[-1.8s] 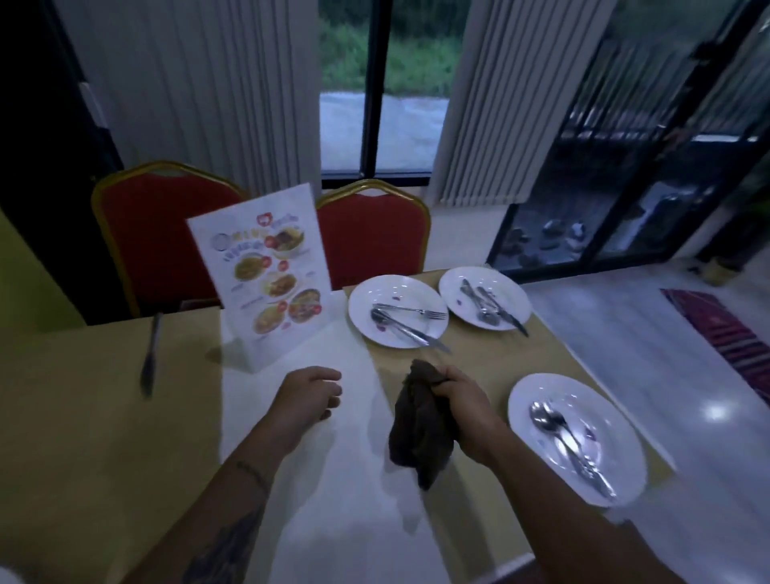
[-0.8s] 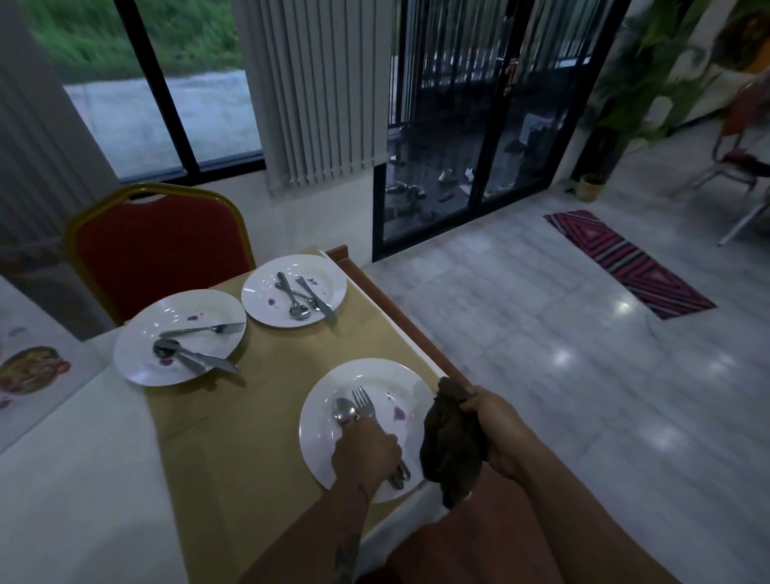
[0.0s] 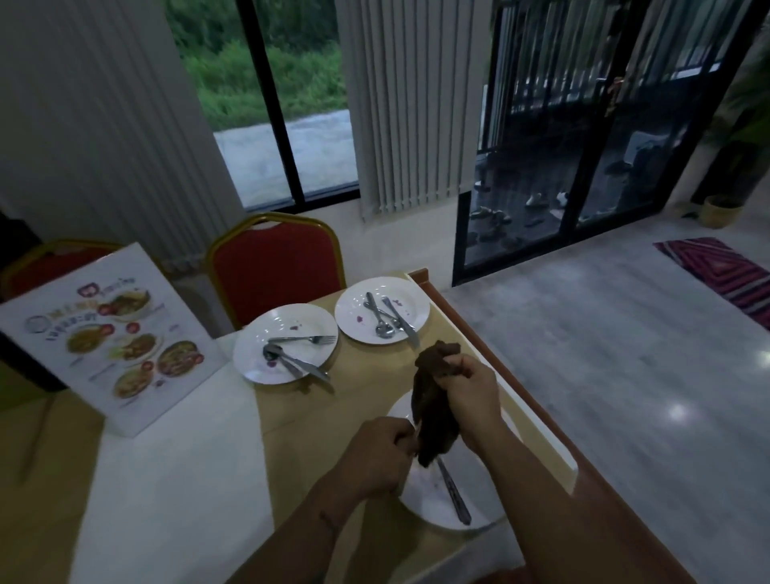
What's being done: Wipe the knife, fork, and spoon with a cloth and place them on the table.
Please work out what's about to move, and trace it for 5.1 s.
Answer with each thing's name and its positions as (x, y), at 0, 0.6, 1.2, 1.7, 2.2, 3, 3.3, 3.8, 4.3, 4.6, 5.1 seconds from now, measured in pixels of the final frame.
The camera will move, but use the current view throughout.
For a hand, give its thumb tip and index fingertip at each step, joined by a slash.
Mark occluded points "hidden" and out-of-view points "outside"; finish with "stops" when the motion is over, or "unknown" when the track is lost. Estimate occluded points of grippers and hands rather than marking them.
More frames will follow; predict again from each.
dark brown cloth: (433, 402) (293, 457) (106, 522) (32, 480) (38, 471) (78, 477) (81, 476) (107, 463) (281, 455) (441, 463) (515, 487)
silver fork: (419, 427) (292, 440) (58, 462) (33, 512) (1, 459) (58, 415) (55, 416) (57, 423) stops
silver spoon: (448, 479) (448, 479) (448, 479) (448, 479) (448, 479) (448, 479) (448, 479) (448, 479) (448, 479) (448, 479) (443, 460)
left hand: (410, 436)/(402, 455) (231, 429)/(235, 453) outside outside (1, 488)/outside (42, 446)/(55, 448) (40, 441)/(51, 448) (19, 455)/(35, 463) (247, 435)/(253, 426) (388, 451)/(398, 448) (463, 465)/(447, 468)
right hand: (442, 381)/(429, 370) (297, 434)/(283, 421) (110, 504)/(88, 505) (43, 455)/(23, 443) (35, 433)/(26, 427) (81, 448)/(73, 443) (83, 448)/(79, 443) (119, 434)/(99, 424) (288, 430)/(273, 402) (465, 445)/(423, 411) (533, 466)/(500, 432)

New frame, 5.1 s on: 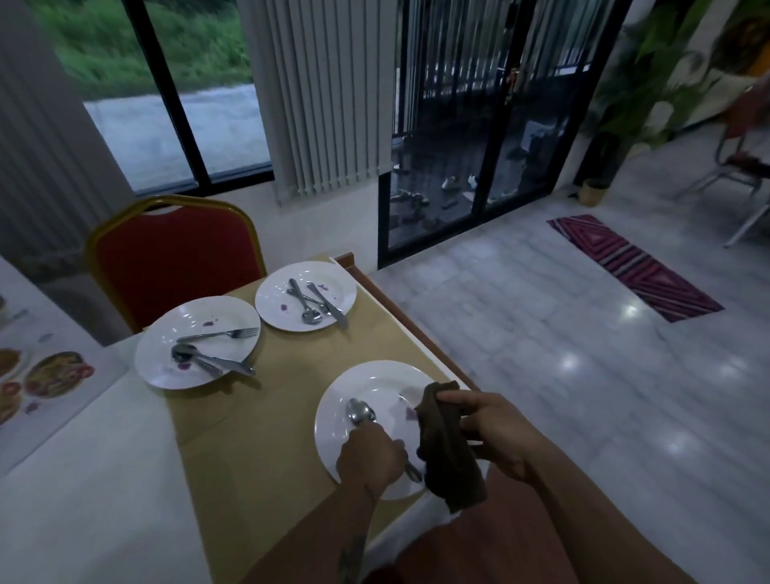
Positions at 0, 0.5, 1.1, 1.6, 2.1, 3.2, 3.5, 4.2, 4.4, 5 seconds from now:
dark brown cloth: (448, 448) (434, 433) (333, 412) (118, 489) outside outside outside outside outside (1, 533)
silver spoon: (380, 436) (394, 418) (322, 430) (130, 417) outside outside outside outside outside outside
left hand: (400, 437)/(385, 443) (389, 441)/(386, 447) (303, 433)/(307, 450) (84, 478)/(82, 503) outside outside outside outside outside outside
right hand: (462, 427)/(432, 400) (451, 415)/(426, 387) (345, 369)/(352, 359) (108, 454)/(90, 440) outside outside outside outside outside outside

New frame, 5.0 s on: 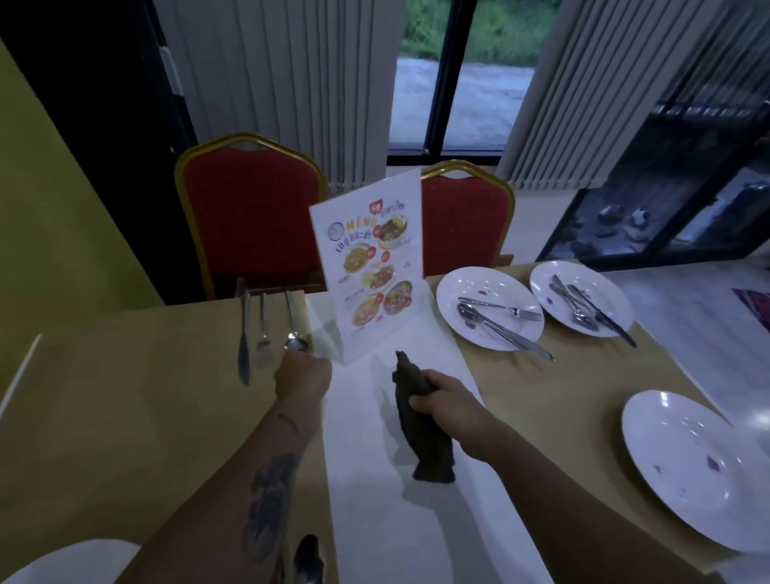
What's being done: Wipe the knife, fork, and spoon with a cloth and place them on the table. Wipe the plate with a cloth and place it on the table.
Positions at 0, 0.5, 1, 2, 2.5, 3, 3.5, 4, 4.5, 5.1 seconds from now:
dark brown cloth: (422, 421) (684, 479) (689, 460) (731, 435) (689, 426) (645, 387) (524, 392) (433, 461) (436, 406) (435, 362)
white plate: (704, 470) (704, 470) (683, 468) (718, 449) (707, 438) (595, 396) (509, 505) (445, 409) stops
left hand: (320, 360)/(314, 356) (556, 438)/(553, 421) (645, 470)/(645, 462) (687, 458)/(692, 427) (671, 445)/(679, 407) (571, 447)/(579, 389) (429, 417)/(451, 404) (363, 401)/(379, 367) (371, 425)/(396, 382) (352, 408)/(379, 370)
right hand: (417, 408)/(404, 392) (681, 444)/(660, 429) (703, 500)/(690, 480) (724, 453)/(697, 438) (695, 453)/(669, 425) (651, 385)/(658, 339) (541, 390)/(518, 372) (453, 481)/(427, 483) (429, 472)/(393, 420) (415, 397)/(401, 340)

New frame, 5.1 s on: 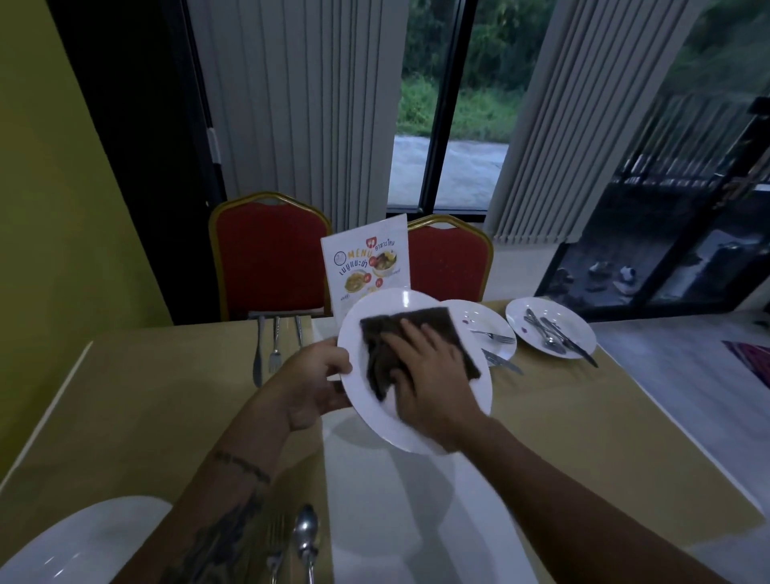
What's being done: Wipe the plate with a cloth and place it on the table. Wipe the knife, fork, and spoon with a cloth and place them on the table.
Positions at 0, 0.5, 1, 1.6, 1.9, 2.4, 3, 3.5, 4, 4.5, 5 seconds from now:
dark brown cloth: (411, 346) (445, 334) (420, 347) (319, 391) (271, 403) (325, 417) (379, 435) (406, 417) (503, 423) (592, 401) (631, 399)
white plate: (414, 371) (401, 373) (410, 424) (312, 389) (293, 394) (238, 375) (184, 356) stops
left hand: (348, 371)/(369, 349) (338, 360)/(342, 339) (357, 377)/(361, 370) (255, 384)/(261, 381) (239, 402)/(252, 405) unknown
right hand: (396, 371)/(387, 330) (458, 356)/(447, 318) (432, 378)/(413, 342) (333, 409)/(308, 387) (276, 441)/(252, 409) (353, 422)/(316, 415) (395, 439)/(365, 421) (419, 412)/(395, 395) (512, 411)/(499, 391) (597, 390)/(582, 375) (632, 385)/(617, 374)

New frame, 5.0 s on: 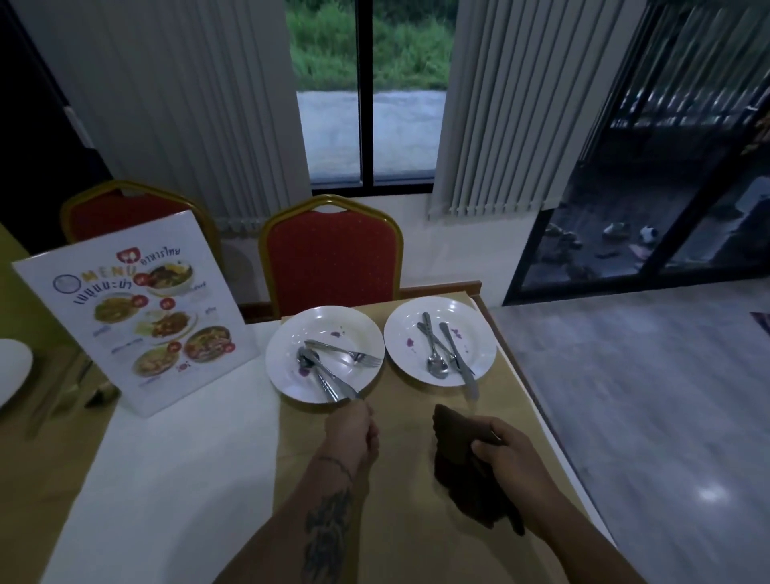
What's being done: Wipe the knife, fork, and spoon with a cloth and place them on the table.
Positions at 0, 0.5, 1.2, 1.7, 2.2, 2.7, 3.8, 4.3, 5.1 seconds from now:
dark brown cloth: (469, 467) (401, 430) (340, 387) (202, 495) (184, 523) (333, 517) (394, 507) (403, 577) outside
silver table knife: (333, 378) (366, 374) (321, 438) (286, 428) (260, 393) (233, 410) (363, 569) (365, 567) (364, 574)
left hand: (370, 420)/(372, 419) (377, 431)/(382, 440) (272, 484)/(265, 509) (189, 542)/(179, 556) (163, 426)/(207, 398) (140, 448)/(127, 461) outside outside outside
right hand: (477, 446)/(459, 429) (403, 408)/(393, 393) (356, 383)/(359, 373) (213, 492)/(222, 479) (208, 521)/(198, 508) (355, 511)/(351, 493) (398, 493)/(401, 466) (410, 555)/(412, 544) (437, 574)/(435, 554)

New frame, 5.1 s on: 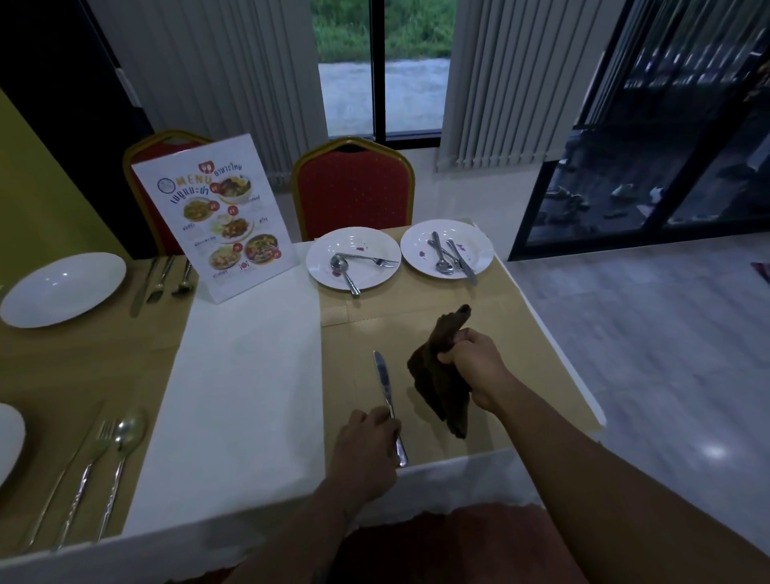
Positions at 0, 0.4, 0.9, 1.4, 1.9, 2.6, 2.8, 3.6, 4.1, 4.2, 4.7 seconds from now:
dark brown cloth: (439, 372) (443, 374) (420, 357) (407, 323) (412, 308) (428, 250) (466, 242) (417, 306) (378, 372) (399, 386) (444, 384)
silver fork: (367, 259) (367, 259) (367, 259) (367, 259) (371, 261) (417, 255) (425, 269) (417, 323) (342, 311) (339, 332) (375, 409)
left hand: (394, 450)/(398, 423) (398, 449)/(404, 420) (362, 363)/(362, 353) (352, 267)/(356, 269) (359, 256)/(367, 254) (416, 260)/(417, 261) (421, 273)/(425, 273) (404, 251)/(410, 261) (310, 278)/(320, 286) (304, 292)/(314, 300) (352, 363)/(357, 376)
right hand: (443, 358)/(442, 345) (446, 361)/(443, 347) (425, 340)/(423, 328) (413, 306)/(414, 302) (421, 291)/(421, 283) (437, 244)/(436, 231) (475, 233)/(480, 221) (422, 291)/(423, 280) (380, 363)/(373, 347) (402, 376)/(395, 363) (453, 371)/(446, 361)

